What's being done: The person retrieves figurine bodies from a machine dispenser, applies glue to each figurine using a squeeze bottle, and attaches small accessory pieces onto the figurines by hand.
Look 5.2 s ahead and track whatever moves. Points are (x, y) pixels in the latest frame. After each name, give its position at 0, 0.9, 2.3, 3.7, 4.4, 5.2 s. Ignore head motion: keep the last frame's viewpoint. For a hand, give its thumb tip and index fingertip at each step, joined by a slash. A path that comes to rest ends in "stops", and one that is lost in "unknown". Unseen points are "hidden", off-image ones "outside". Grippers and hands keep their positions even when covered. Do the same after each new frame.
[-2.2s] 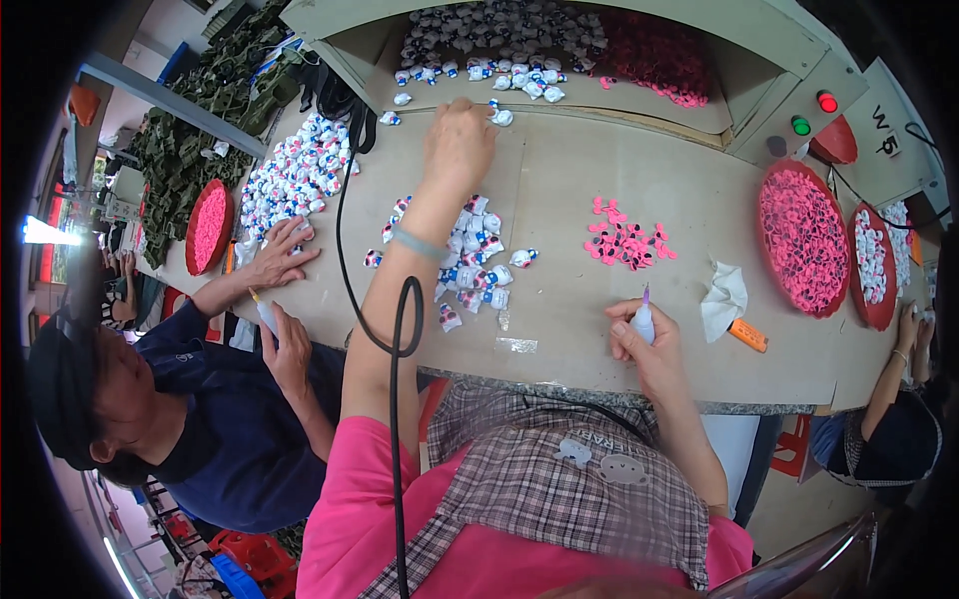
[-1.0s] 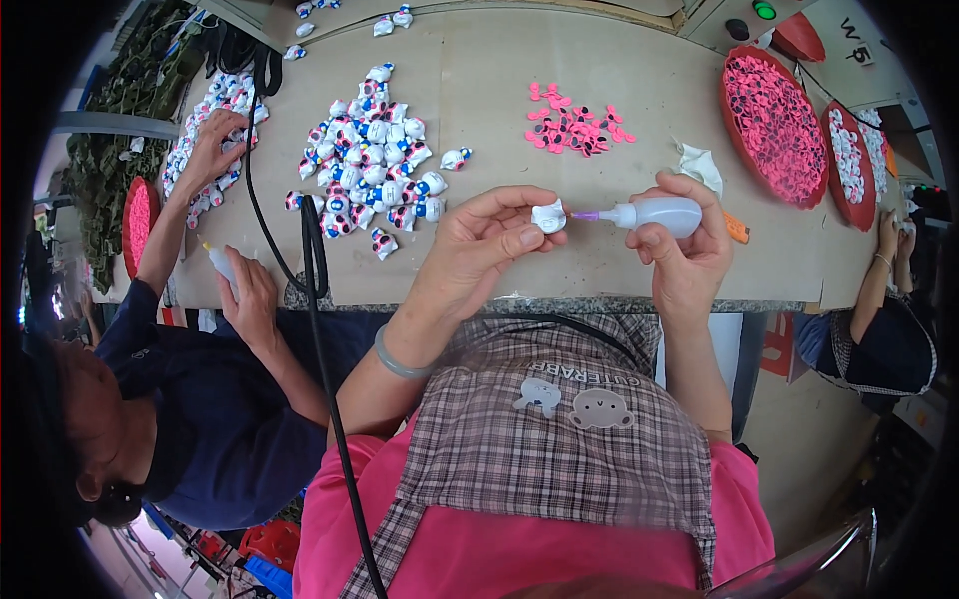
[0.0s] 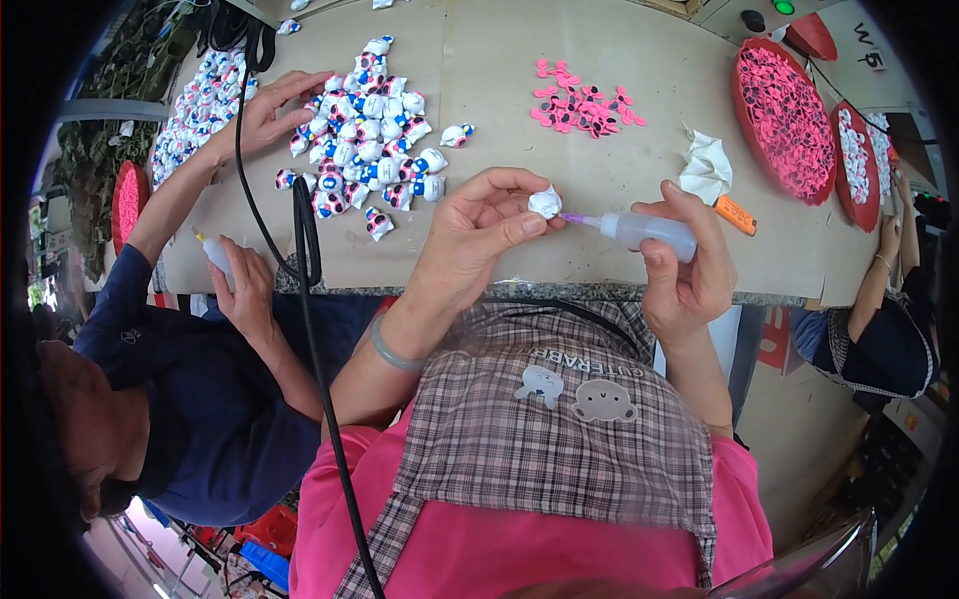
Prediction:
translucent glue bottle with purple tip: (647, 232) (654, 231) (649, 226) (652, 114) (675, 155) (624, 215)
white and blue cat figurine: (545, 204) (549, 207) (548, 203) (540, 199) (549, 208) (560, 219)
tiny pink sunglasses: hidden hidden hidden hidden (621, 159) (567, 229)
left hand: (540, 220)/(544, 184) (532, 214)/(552, 182) (530, 210)/(551, 179) (526, 205)/(545, 179) (535, 214)/(552, 187) (558, 235)/(565, 203)
right hand: (637, 237)/(668, 186) (642, 240)/(675, 191) (641, 228)/(664, 184) (637, 115)/(644, 106) (637, 163)/(632, 157) (580, 224)/(584, 216)

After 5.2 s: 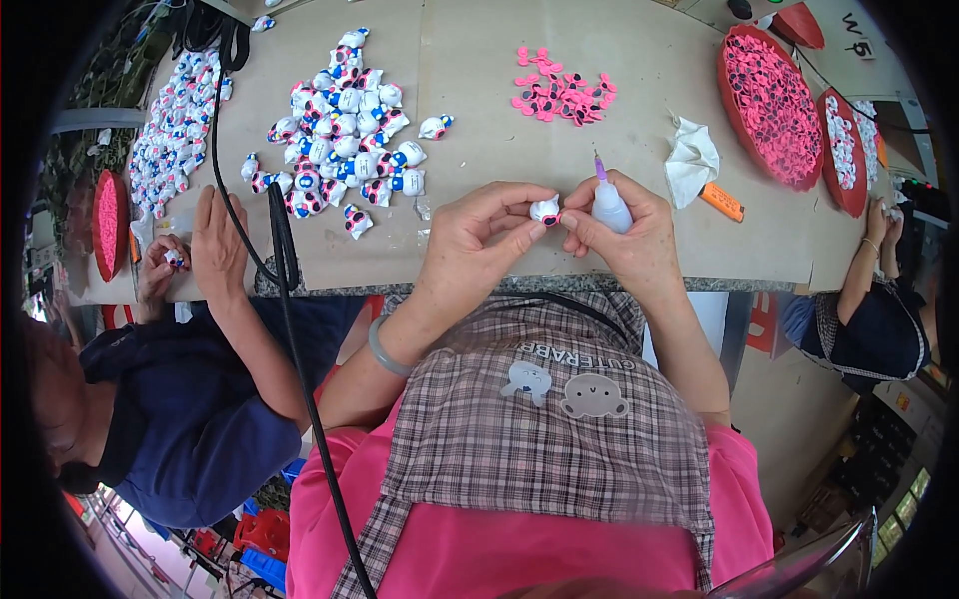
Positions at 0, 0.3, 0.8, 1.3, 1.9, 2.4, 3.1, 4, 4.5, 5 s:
translucent glue bottle with purple tip: (610, 204) (603, 219) (603, 228) (603, 251) (603, 200) (609, 201) (601, 203) (667, 218) (652, 226) (641, 225)
white and blue cat figurine: (544, 210) (543, 212) (544, 219) (546, 233) (462, 188) (263, 114) (234, 135) stops
white and blue cat figurine: outside outside outside outside outside outside outside (542, 202) (540, 205) (534, 200)
tiny pink sunglasses: (551, 220) (547, 225) (547, 231) (545, 241) (484, 194) hidden hidden hidden hidden hidden
left hand: (542, 226)/(549, 193) (544, 228)/(549, 197) (540, 239)/(545, 201) (541, 245)/(547, 212) (468, 199)/(472, 165) (271, 117)/(268, 101) outside (531, 215)/(546, 174) (532, 214)/(542, 177) (529, 211)/(538, 175)
right hand: (565, 214)/(569, 206) (559, 219)/(569, 208) (556, 231)/(565, 205) (550, 238)/(563, 218) (563, 205)/(559, 188) (570, 202)/(569, 191) (565, 212)/(564, 193) (670, 220)/(688, 161) (640, 229)/(675, 176) (627, 229)/(663, 177)

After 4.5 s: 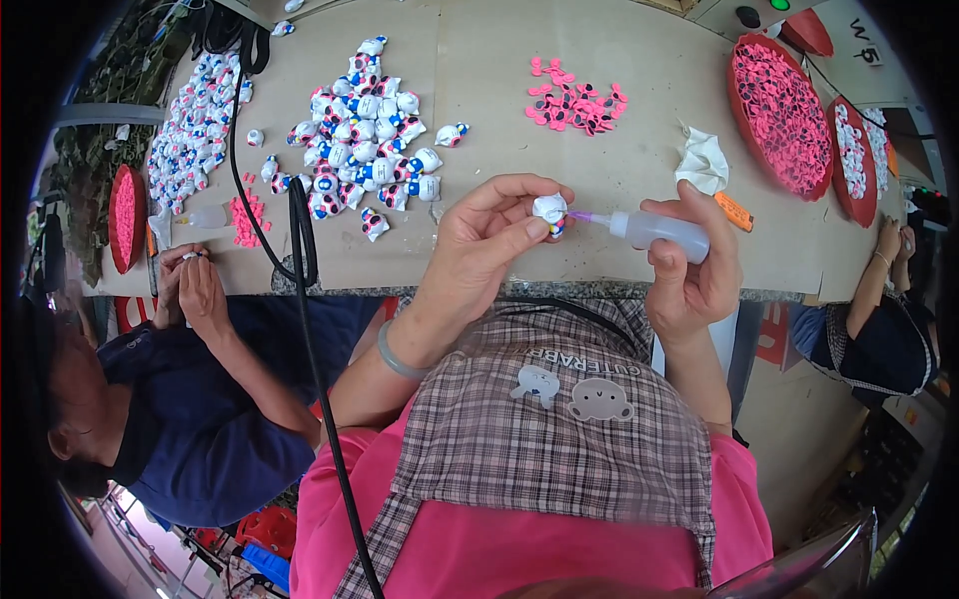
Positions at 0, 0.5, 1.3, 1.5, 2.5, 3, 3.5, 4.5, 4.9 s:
translucent glue bottle with purple tip: (658, 234) (647, 233) (648, 230) (648, 229) (646, 226) (678, 169) (629, 132) (634, 195) (625, 201)
white and blue cat figurine: (550, 213) (544, 208) (548, 209) (550, 211) (546, 206) (534, 202) (529, 202) (549, 205) (553, 208)
left hand: (542, 221)/(553, 185) (539, 219)/(549, 184) (533, 209)/(556, 182) (533, 209)/(558, 181) (529, 207)/(555, 174) (516, 205)/(542, 176) (514, 205)/(537, 177) (539, 213)/(551, 180) (547, 225)/(555, 188)

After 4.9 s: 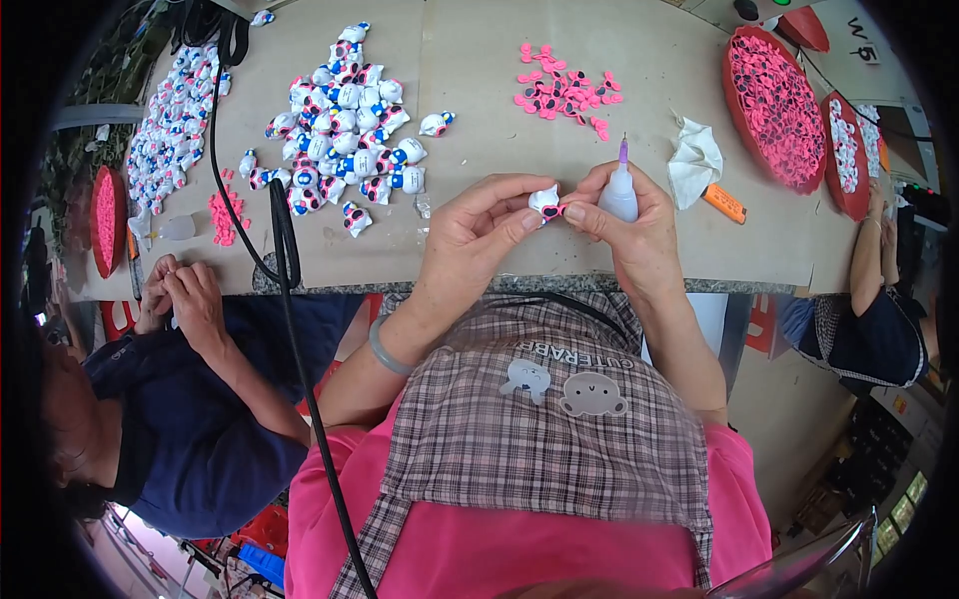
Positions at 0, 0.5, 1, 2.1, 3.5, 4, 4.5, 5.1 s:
translucent glue bottle with purple tip: (619, 193) (610, 215) (602, 218) (596, 189) (641, 200) (669, 181) (660, 223) (652, 228)
white and blue cat figurine: (544, 201) (546, 212) (543, 207) (498, 173) hidden hidden hidden hidden
white and blue cat figurine: outside outside outside outside (515, 71) (555, 199) (546, 199) (546, 203)
tiny pink sunglasses: (554, 211) (547, 222) (545, 217) (503, 185) hidden hidden hidden hidden
left hand: (537, 218)/(546, 179) (545, 227)/(555, 193) (538, 223)/(547, 190) (482, 184)/(489, 153) (502, 49)/(515, 57) (530, 190)/(558, 176) (531, 198)/(549, 174) (536, 207)/(545, 182)
right hand: (568, 209)/(582, 191) (562, 219)/(581, 195) (553, 222)/(558, 189) (559, 197)/(550, 177) (640, 192)/(638, 160) (665, 180)/(676, 143) (671, 228)/(690, 168) (659, 233)/(684, 173)

